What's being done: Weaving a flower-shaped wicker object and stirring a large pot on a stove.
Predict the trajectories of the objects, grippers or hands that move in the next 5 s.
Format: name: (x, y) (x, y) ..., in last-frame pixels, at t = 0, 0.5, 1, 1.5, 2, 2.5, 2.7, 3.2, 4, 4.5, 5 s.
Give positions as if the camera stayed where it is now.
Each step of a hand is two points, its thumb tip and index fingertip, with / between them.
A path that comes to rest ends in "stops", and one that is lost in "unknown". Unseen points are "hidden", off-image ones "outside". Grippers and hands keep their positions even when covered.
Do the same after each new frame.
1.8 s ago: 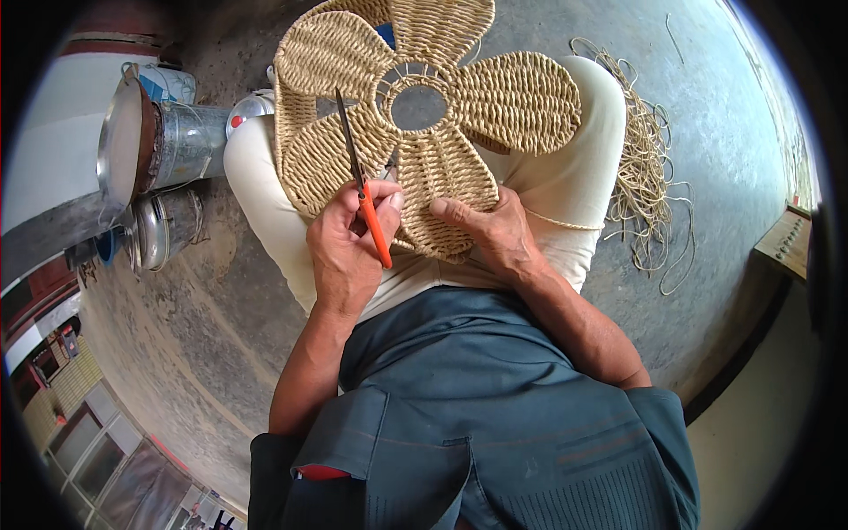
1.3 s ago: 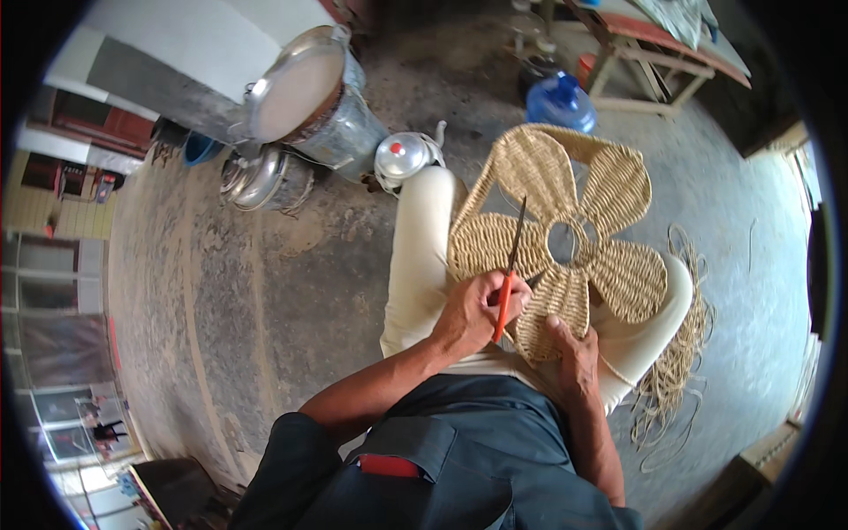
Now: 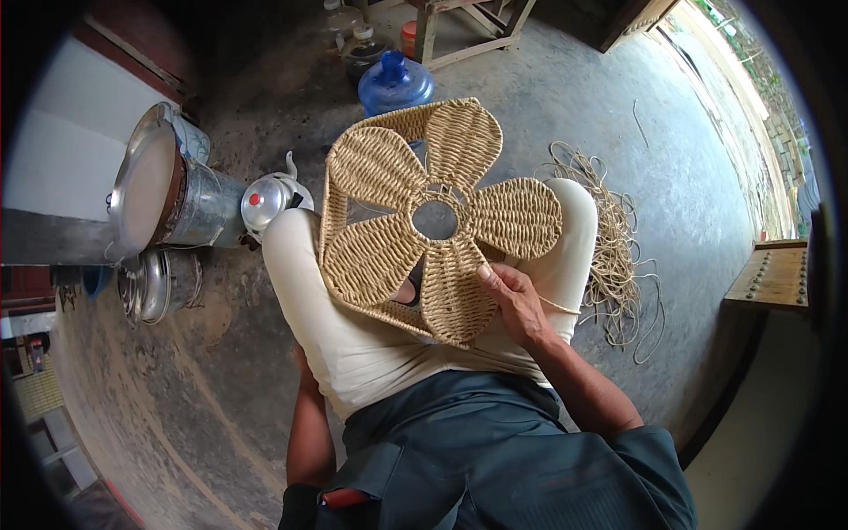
flower-shaped wicker basket: (435, 219) (439, 219) (438, 215) (528, 111) (628, 197) (597, 256) stops
loose wicker strand: (559, 306) (559, 306) (559, 306) (594, 309) (610, 311) (618, 312) (676, 298) (730, 249) (544, 183) (477, 170) (477, 170)
left hand: (304, 311)/(305, 309) (307, 251)/(303, 240) (319, 225)/(312, 216) (274, 170)/(285, 166) (289, 240)/(289, 233) (301, 238)/(303, 229) (307, 235)/(308, 226) (301, 246)/(303, 236) (309, 267)/(309, 260) (321, 35)/(335, 61) outside
right hand: (479, 269)/(463, 276) (472, 255)/(451, 268) (463, 273)/(448, 280) (566, 163)/(537, 171) (631, 205)/(618, 219) (617, 299)/(619, 305) (721, 283)/(722, 283) unknown

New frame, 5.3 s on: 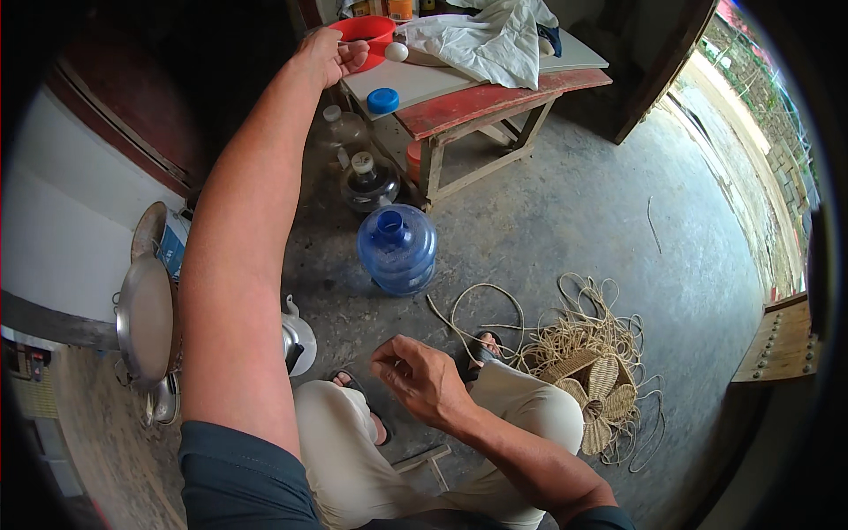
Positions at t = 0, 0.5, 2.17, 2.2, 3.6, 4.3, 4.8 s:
metal ladle: (352, 44) (228, 60) (143, 369) (144, 369) (138, 366) (138, 371) (126, 364)
left hand: (336, 31)/(346, 37) (229, 105)/(242, 96) (155, 400)/(150, 384) (154, 397)/(150, 382) (133, 390)/(133, 375) (143, 397)/(145, 386) (138, 387)/(137, 378)
right hand: (379, 368)/(382, 360) (392, 371)/(394, 362) (324, 347)/(329, 342) (324, 347)/(329, 342) stops

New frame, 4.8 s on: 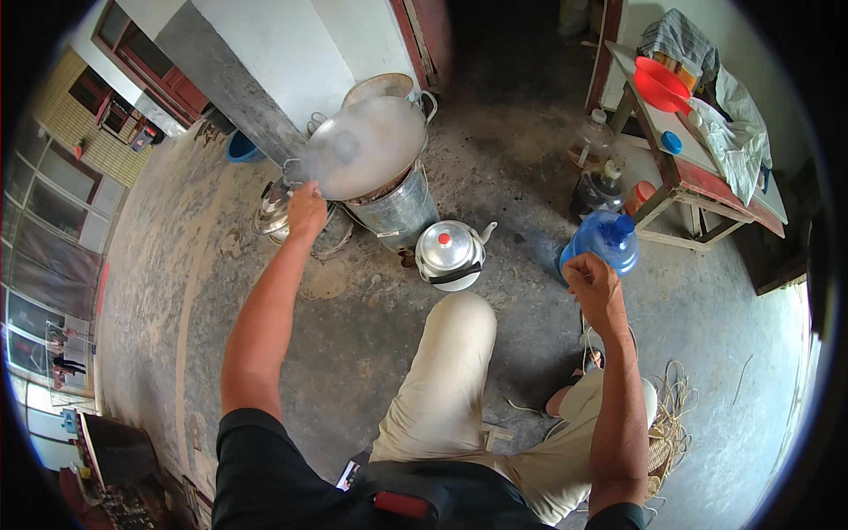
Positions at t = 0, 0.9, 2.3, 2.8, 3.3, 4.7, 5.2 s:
metal ladle: (331, 159) (324, 143) (385, 166) (376, 167) (339, 153) (318, 189) (340, 174)
left hand: (314, 188)/(316, 181) (298, 175)/(305, 169) (370, 189)/(372, 183) (354, 189)/(358, 184) (317, 181)/(321, 175) (275, 198)/(289, 188) (310, 196)/(317, 187)

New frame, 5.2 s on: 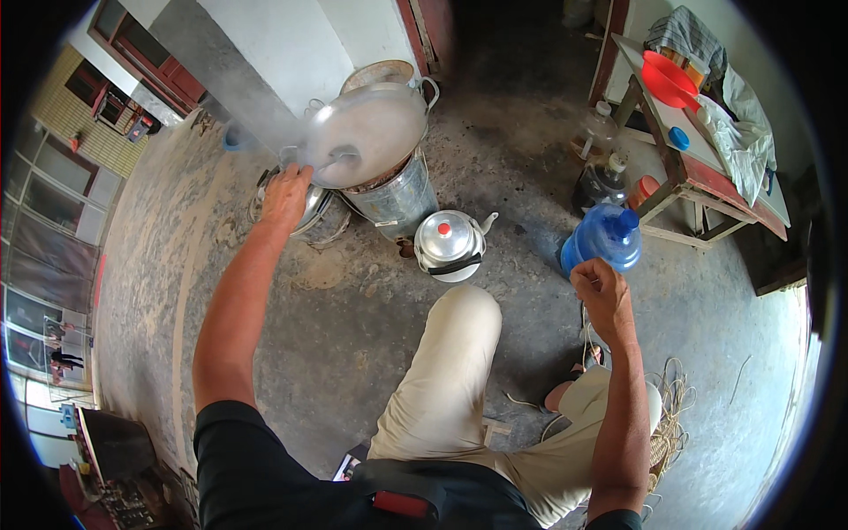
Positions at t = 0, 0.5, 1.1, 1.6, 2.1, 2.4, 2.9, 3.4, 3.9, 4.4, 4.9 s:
metal ladle: (329, 162) (357, 137) (333, 139) (341, 165) (345, 136) (337, 138) (349, 177) stops
red plastic water scoop: (669, 81) (669, 81) (669, 81) (669, 81) (669, 81) (669, 81) (669, 81) (669, 81) (669, 81) (662, 81) (634, 124)
left hand: (298, 184)/(305, 175) (328, 159)/(333, 150) (302, 155)/(307, 148) (295, 180)/(302, 174) (305, 162)/(308, 154) (298, 180)/(304, 158) (305, 215)/(313, 195) (370, 235)/(373, 212) (594, 236)/(592, 226) (682, 85)/(684, 107) (651, 52)/(647, 51)
right hand: (578, 278)/(579, 277) (571, 279)/(573, 277) (570, 275)/(572, 273) (579, 274)/(580, 271) (594, 276)/(594, 273) (607, 269)/(606, 265) (659, 255)/(656, 253) (671, 258)/(669, 258) (631, 284)/(629, 282) (608, 296)/(613, 289) (668, 281)/(667, 281)

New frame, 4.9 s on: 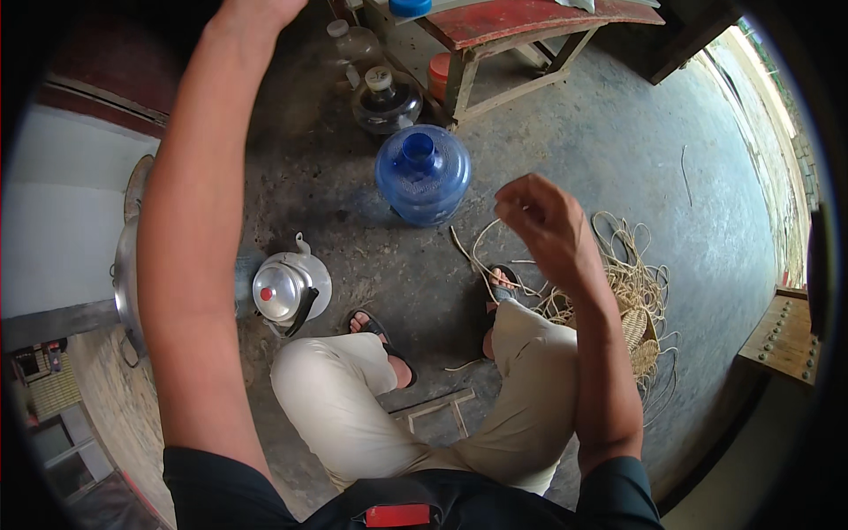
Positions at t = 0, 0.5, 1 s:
red plastic water scoop: (322, 39) (308, 182) (313, 195)
left hand: outside (312, 257)/(318, 260) (326, 265)/(330, 272)
right hand: (506, 208)/(508, 203) (471, 215)/(477, 187) (458, 191)/(458, 182)

